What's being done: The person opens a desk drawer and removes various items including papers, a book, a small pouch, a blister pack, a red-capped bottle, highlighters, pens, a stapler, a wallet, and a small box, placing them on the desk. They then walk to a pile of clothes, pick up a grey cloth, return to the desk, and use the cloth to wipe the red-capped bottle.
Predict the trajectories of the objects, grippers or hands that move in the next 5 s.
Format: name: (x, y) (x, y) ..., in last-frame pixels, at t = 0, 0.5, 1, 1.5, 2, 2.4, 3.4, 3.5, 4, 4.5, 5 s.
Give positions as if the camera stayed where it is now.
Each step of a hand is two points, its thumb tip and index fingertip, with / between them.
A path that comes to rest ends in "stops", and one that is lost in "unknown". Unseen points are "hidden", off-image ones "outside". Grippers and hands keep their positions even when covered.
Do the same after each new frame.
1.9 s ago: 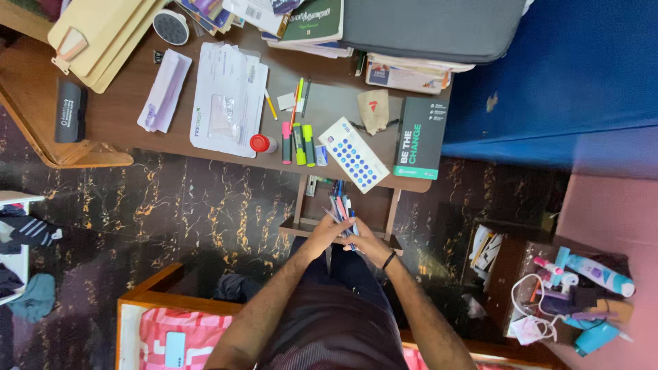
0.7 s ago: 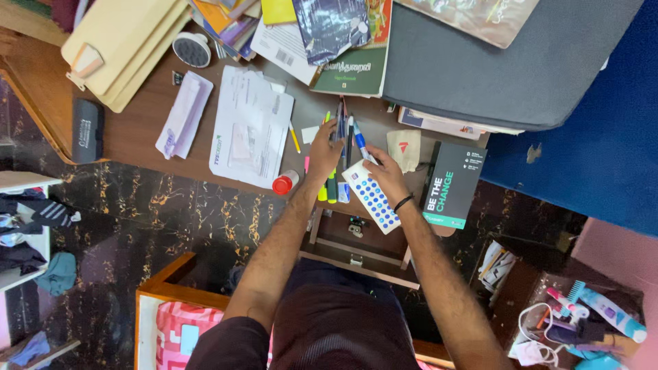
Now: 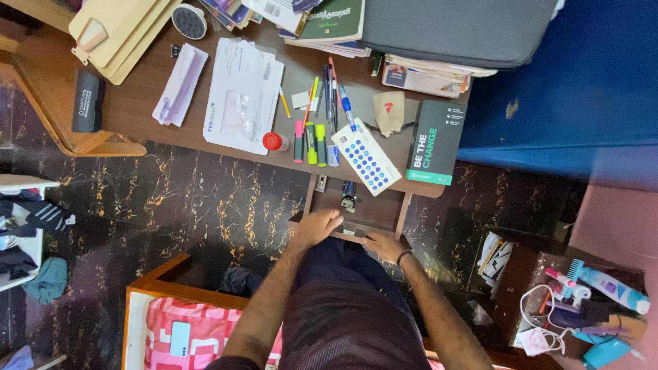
brown wooden desk drawer: (355, 211) (353, 211) (345, 196) stops
small black ring-shaped item: (349, 202) (349, 202) (349, 202) (345, 215) (343, 215) (349, 219) (358, 213) (358, 214) (359, 213) (360, 213) (336, 188)
left hand: (340, 219)/(337, 215) (335, 233)/(329, 230) (331, 219)/(326, 216) (325, 209)/(322, 206) (330, 205)/(327, 203) (330, 201)/(328, 199) (329, 203)/(328, 201) (330, 202)/(330, 199) (329, 198)/(328, 195) (332, 200)/(330, 197) (334, 187)/(334, 181)
right hand: (363, 241)/(368, 232) (365, 245)/(364, 242) (360, 226)/(356, 201) (342, 221)/(346, 211) (342, 221)/(348, 212) (350, 223)/(351, 212) (353, 211)/(359, 205) (356, 214)/(359, 205) (355, 215)/(363, 206) (354, 216)/(361, 208) (332, 197)/(331, 183)

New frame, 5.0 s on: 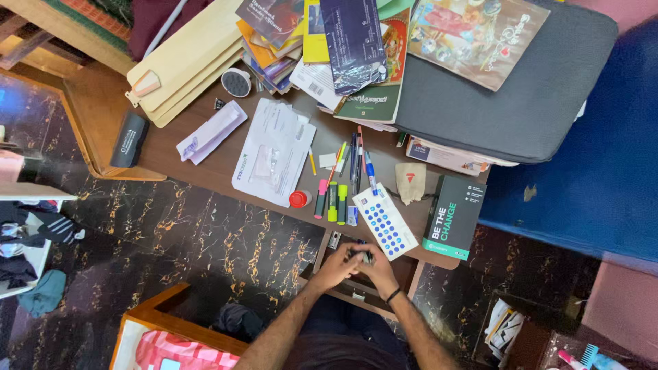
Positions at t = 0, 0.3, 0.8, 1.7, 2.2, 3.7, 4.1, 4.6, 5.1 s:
small black ring-shaped item: (360, 256) (352, 214) (364, 184) stops
small grey clip-like item: (367, 258) (368, 217) (391, 182) (391, 172) stops
bunch of blue pens and a red pencil: (365, 245) (365, 245) (365, 245) (374, 254) (378, 258) (372, 188) stops
left hand: (359, 256)/(359, 248) (352, 216)/(354, 210) (357, 199)/(352, 177) (336, 270)/(337, 264) (344, 263)/(343, 254) (333, 182)/(334, 175) (354, 256)/(349, 239) (365, 219)/(363, 212) (356, 262)/(358, 237)
right hand: (355, 264)/(356, 249) (369, 225)/(368, 204) (402, 200)/(403, 188) (358, 240)/(364, 241) (373, 265)/(371, 262) (404, 224)/(402, 218) (391, 262)/(407, 247) (393, 242)/(401, 230) (376, 273)/(374, 254)

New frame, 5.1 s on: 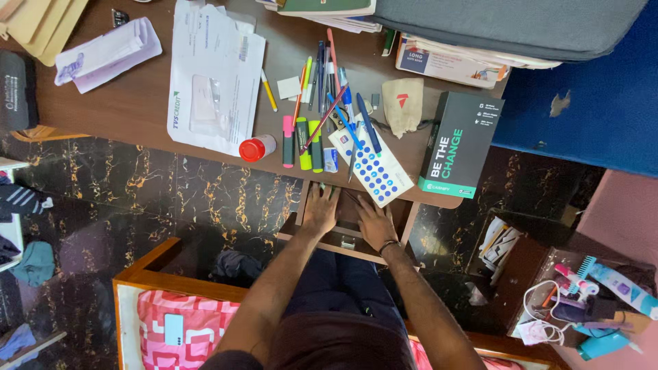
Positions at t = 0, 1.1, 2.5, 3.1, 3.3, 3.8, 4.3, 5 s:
brown leather wallet case: hidden hidden (383, 234) (357, 250) (321, 234) (197, 151) (215, 98) (204, 85)
long slotted metal strip: hidden hidden (339, 230) (253, 221) (202, 195) (166, 112) (155, 48) (124, 68)
left hand: (338, 212)/(338, 184) (348, 174)/(343, 166) (344, 242)/(342, 232) (215, 221)/(213, 207) (155, 171)/(164, 169) (160, 73)/(146, 67) (147, 57)/(119, 33) (170, 163)/(170, 148)
right hand: (361, 221)/(358, 201) (361, 187)/(366, 173) (392, 241)/(391, 234) (373, 259)/(367, 244) (339, 256)/(337, 230) (204, 183)/(225, 158) (207, 135)/(232, 118) (247, 205)/(246, 208)

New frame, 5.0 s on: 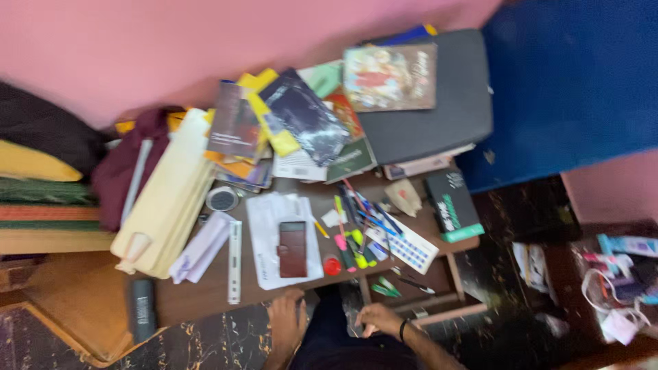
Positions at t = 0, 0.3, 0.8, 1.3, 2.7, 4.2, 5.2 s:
pair of small green bottles: (386, 288) (386, 288) (394, 287) (400, 302) (308, 227) (335, 221) (335, 221)
black pen with silver tip: (416, 285) (416, 285) hidden hidden (362, 205) hidden hidden
left hand: (303, 304)/(299, 293) (369, 316)/(365, 304) (398, 306)/(403, 290) (389, 306)/(389, 299) (317, 233)/(307, 232) (401, 336)/(398, 337) (408, 294)/(397, 288)
right hand: (357, 316)/(356, 320) (404, 299)/(406, 287) (428, 296)/(424, 285) (428, 302)/(428, 288) (362, 223)/(368, 202) (403, 272)/(399, 263) (438, 289)/(432, 282)

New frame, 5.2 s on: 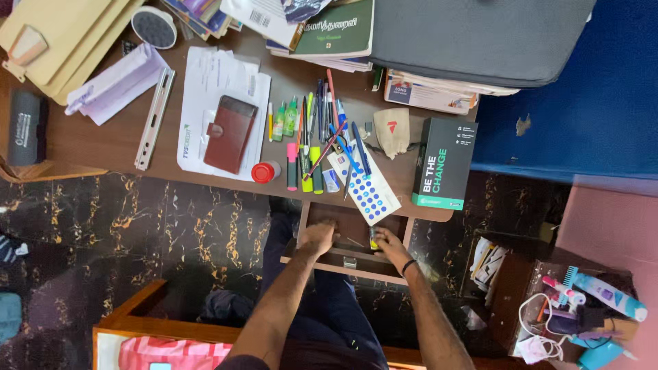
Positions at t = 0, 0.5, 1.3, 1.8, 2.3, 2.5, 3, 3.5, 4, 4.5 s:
small brown and cream patterned box: hidden hidden (350, 209) (311, 219) (302, 222) (299, 222) (301, 224) (312, 235) (310, 219) (342, 132)
small metal nail clipper: (374, 238) (349, 237) (347, 235) (344, 233) (340, 237) (341, 236) (356, 238) (360, 242) (395, 205) (396, 166)
white card with blue dots: (365, 186) (365, 186) (365, 186) (365, 186) (365, 186) (365, 186) (365, 186) (365, 186) (374, 168) (373, 163)
left hand: (341, 232)/(333, 221) (343, 180)/(337, 167) (349, 187)/(341, 175) (305, 225)/(298, 220) (295, 228)/(291, 227) (292, 228)/(288, 227) (294, 229)/(288, 227) (302, 239)/(297, 236) (300, 219)/(297, 217) (328, 138)/(319, 132)
right hand: (375, 238)/(373, 229) (354, 243)/(355, 235) (349, 242)/(350, 234) (343, 238)/(345, 225) (337, 241)/(343, 235) (335, 241)/(342, 233) (350, 247)/(355, 241) (353, 245)/(357, 239) (385, 206)/(388, 204) (385, 168)/(397, 166)

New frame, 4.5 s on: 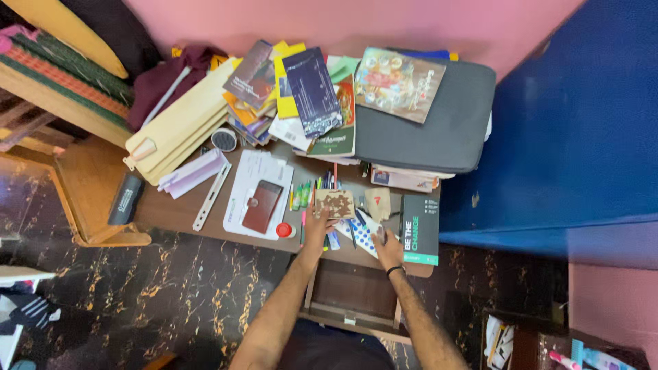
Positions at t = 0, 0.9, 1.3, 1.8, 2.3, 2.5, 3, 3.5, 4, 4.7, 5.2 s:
small brown and cream patterned box: (334, 203) (351, 194) (351, 194) (351, 194) (351, 194) (351, 194) hidden hidden hidden hidden hidden
small metal nail clipper: (380, 234) (387, 248) (384, 244) (384, 244) hidden hidden hidden hidden hidden hidden hidden
white card with blue dots: (362, 231) (372, 240) (372, 240) (372, 240) (372, 240) hidden hidden hidden hidden hidden hidden
left hand: (326, 209)/(321, 207) (337, 288)/(336, 283) (300, 273)/(299, 268) (255, 280)/(254, 272) (133, 310)/(131, 303) (79, 334)/(78, 328) outside outside outside outside outside
right hand: (371, 235)/(382, 234) (384, 252)/(385, 241) (393, 269)/(395, 262) (368, 270)/(368, 263) (235, 258)/(235, 252) (167, 284)/(164, 280) (65, 301)/(65, 299) outside outside outside outside

